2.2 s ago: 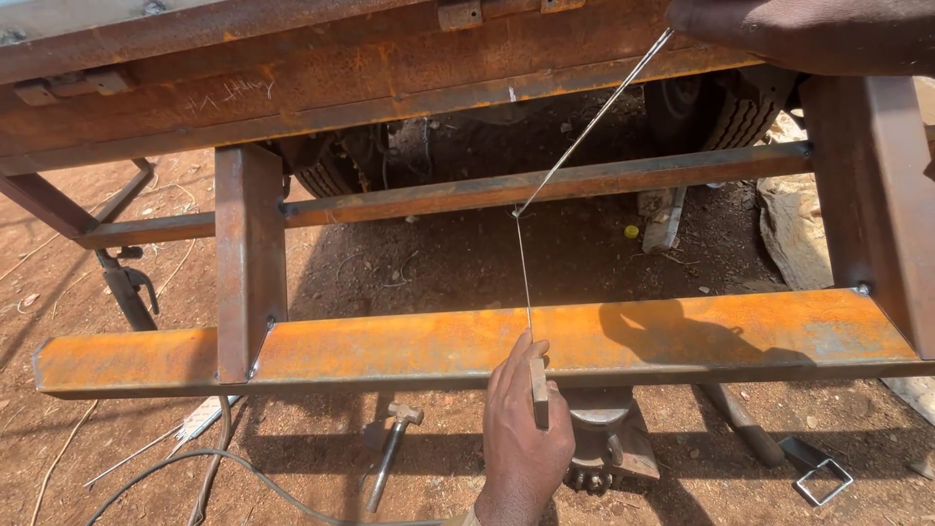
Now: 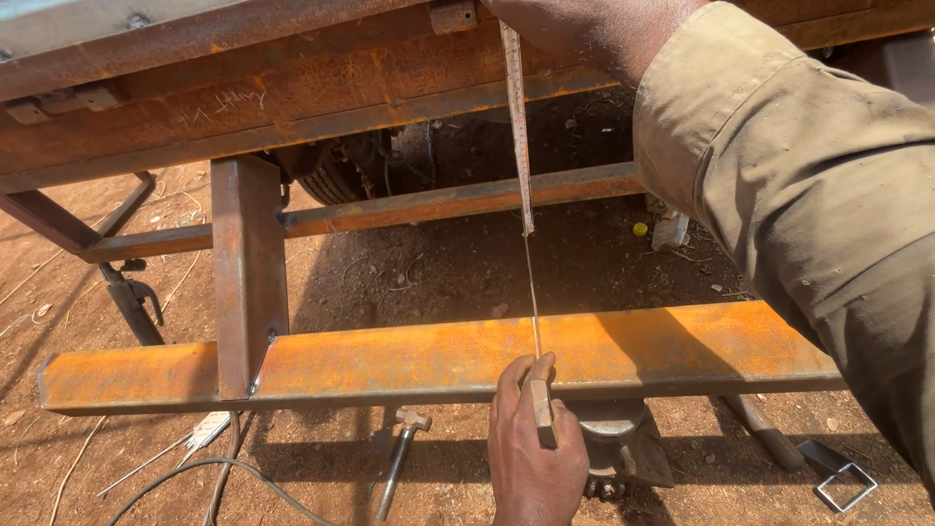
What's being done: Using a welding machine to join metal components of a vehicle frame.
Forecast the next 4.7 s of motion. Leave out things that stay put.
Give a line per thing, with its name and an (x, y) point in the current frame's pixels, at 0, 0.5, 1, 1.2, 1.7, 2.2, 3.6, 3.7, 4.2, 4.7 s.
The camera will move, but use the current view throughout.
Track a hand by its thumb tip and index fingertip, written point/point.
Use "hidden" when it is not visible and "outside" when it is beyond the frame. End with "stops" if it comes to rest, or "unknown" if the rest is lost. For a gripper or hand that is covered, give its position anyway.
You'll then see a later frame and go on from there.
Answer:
yellow tape measure: hidden hidden (516, 103) (516, 101) outside outside (643, 486) stops

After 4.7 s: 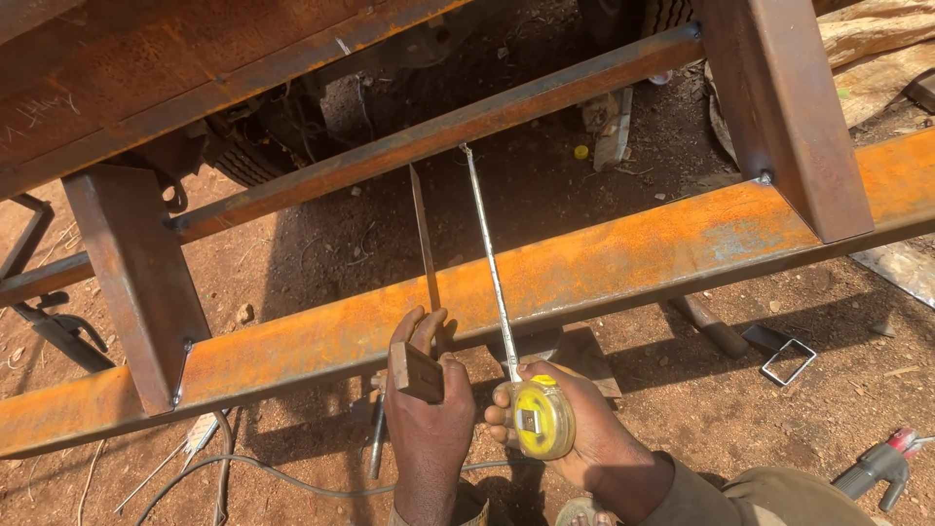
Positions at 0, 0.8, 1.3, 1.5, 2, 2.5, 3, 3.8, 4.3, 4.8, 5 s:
yellow tape measure: (541, 419) (541, 412) (545, 408) (544, 408) (524, 417) (512, 413) stops
right hand: (533, 362)/(519, 375) (533, 359)/(521, 374) (531, 355)/(521, 371) (531, 359)/(523, 372) (505, 367)/(489, 387) (494, 366)/(483, 382) stops

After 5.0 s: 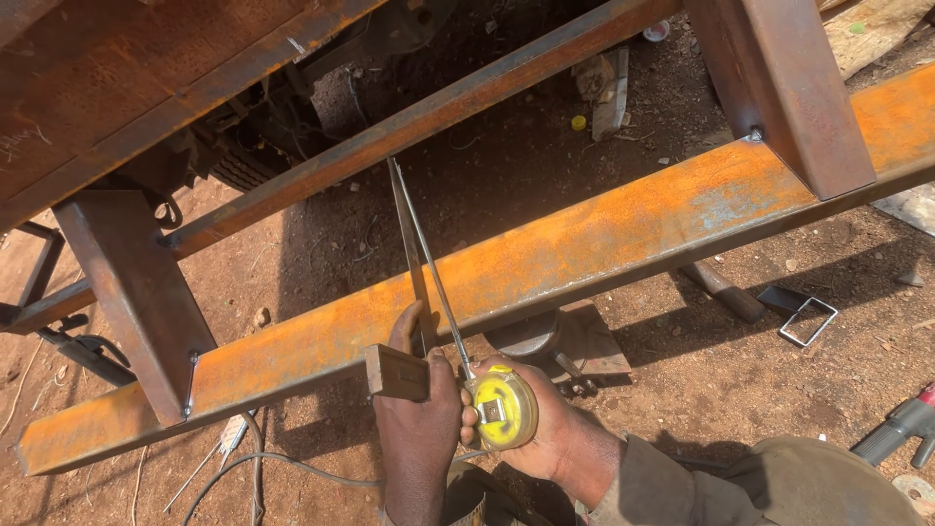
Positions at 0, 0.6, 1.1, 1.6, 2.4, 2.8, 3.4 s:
metal try square: (406, 349) (406, 349) (429, 373) (392, 348) stops
yellow tape measure: (503, 409) (499, 410) (530, 434) (484, 422) stops
left hand: (436, 359)/(413, 306) (441, 353)/(417, 308) (444, 375)/(417, 325) (420, 357)/(397, 307) stops
right hand: (485, 361)/(472, 382) (479, 362)/(467, 380) (507, 384)/(497, 397) (467, 369)/(455, 385) stops

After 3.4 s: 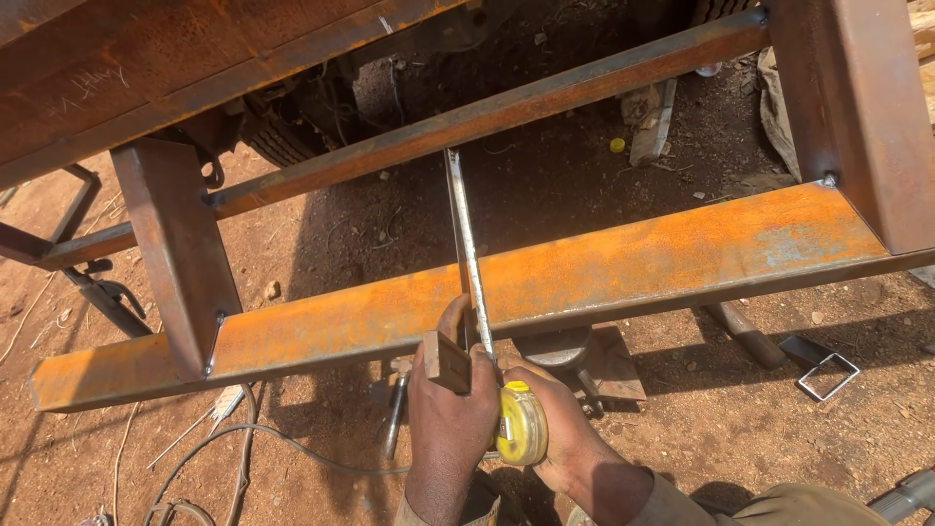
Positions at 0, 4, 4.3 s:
red and black welding electrode holder with rod: (909, 494) (923, 495) outside
left hand: (480, 352)/(457, 299) (423, 269)/(409, 252) (428, 254)/(418, 250)
right hand: (514, 369)/(496, 381) (890, 487)/(875, 484) outside

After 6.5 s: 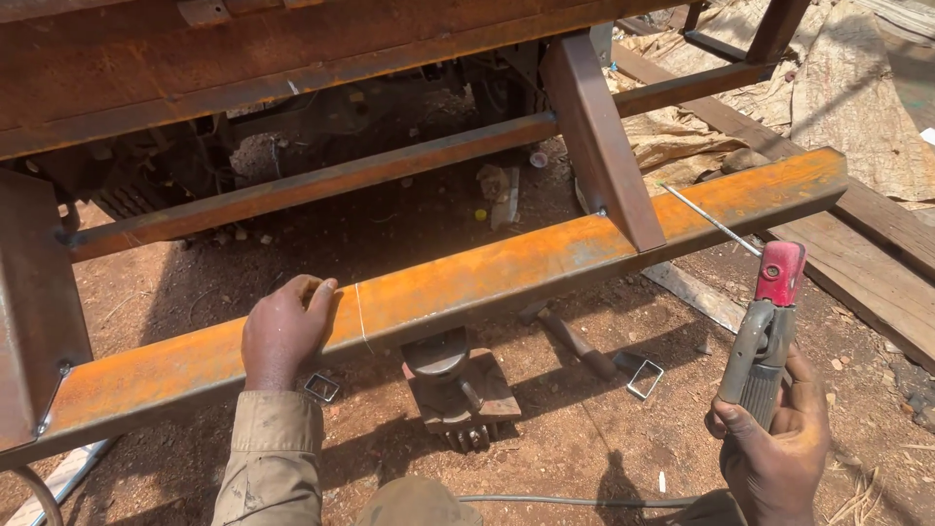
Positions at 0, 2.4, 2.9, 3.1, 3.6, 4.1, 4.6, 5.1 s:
red and black welding electrode holder with rod: (761, 348) (879, 368) (916, 325) (929, 311) outside (933, 98) (901, 108) (894, 117)
left hand: (330, 282)/(321, 294) (538, 280)/(508, 216) (566, 284)/(522, 215) (581, 264)/(540, 201) (596, 246)/(527, 182) (552, 248)/(506, 200) (549, 255)/(498, 205) (525, 240)/(500, 205)
right hand: (720, 405)/(769, 350) (906, 352)/(885, 345) (920, 409)/(879, 407) outside/(887, 357) outside outside/(931, 106) outside/(897, 115) outside/(891, 118)

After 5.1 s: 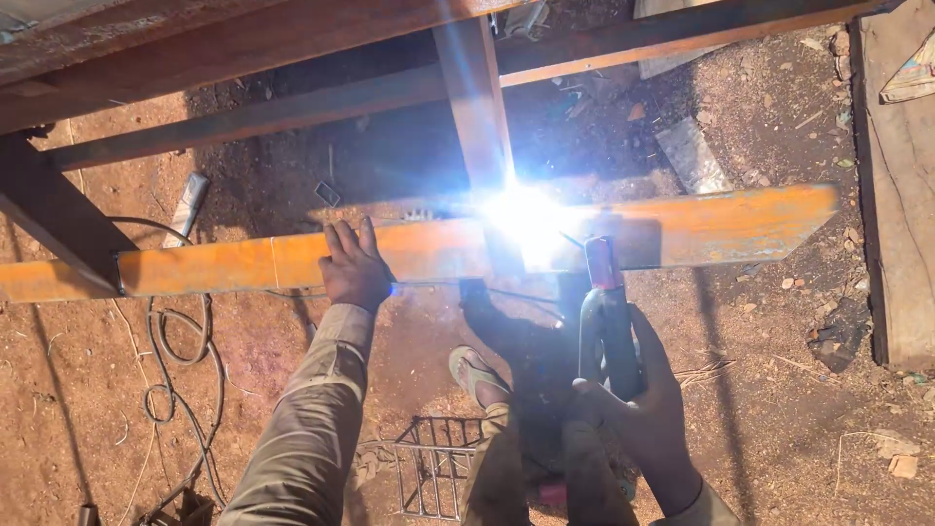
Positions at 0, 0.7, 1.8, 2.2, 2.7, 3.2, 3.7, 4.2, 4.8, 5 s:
red and black welding electrode holder with rod: (608, 321) (598, 339) (611, 326) stops
left hand: (373, 258)/(362, 217) (587, 375)/(602, 365) (604, 364)/(617, 367) (605, 364)/(615, 365) (604, 360)/(619, 368) (606, 360)/(623, 360) (605, 362)/(625, 365) stops
right hand: (576, 387)/(626, 308) (575, 402)/(616, 328) (593, 395)/(636, 319) (597, 392)/(637, 318) (597, 392)/(638, 316) (604, 390)/(634, 311) stops

